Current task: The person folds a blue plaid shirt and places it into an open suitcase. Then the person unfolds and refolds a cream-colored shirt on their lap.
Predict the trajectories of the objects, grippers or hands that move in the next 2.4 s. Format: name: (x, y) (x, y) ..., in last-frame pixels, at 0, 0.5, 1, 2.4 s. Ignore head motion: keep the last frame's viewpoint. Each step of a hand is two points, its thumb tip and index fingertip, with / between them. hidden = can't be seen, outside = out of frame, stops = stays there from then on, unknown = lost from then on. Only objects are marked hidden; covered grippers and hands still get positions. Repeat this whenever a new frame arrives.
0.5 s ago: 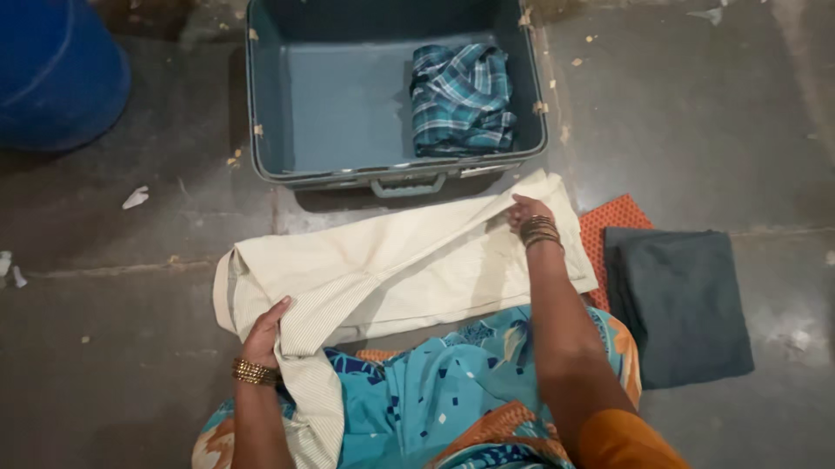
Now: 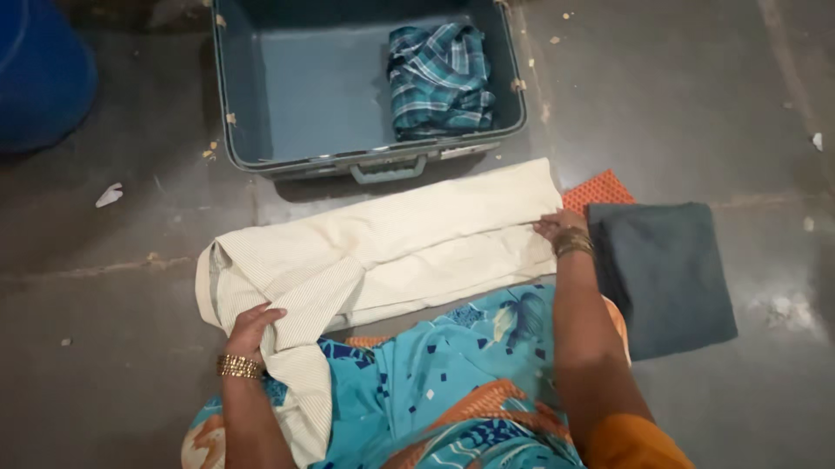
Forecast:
left hand: (282, 311)/(284, 301) (289, 322)/(287, 306) (297, 311)/(299, 305) (282, 316)/(243, 313)
right hand: (549, 210)/(553, 204) (572, 189)/(566, 193) (512, 207)/(527, 183) (449, 235)/(446, 205)

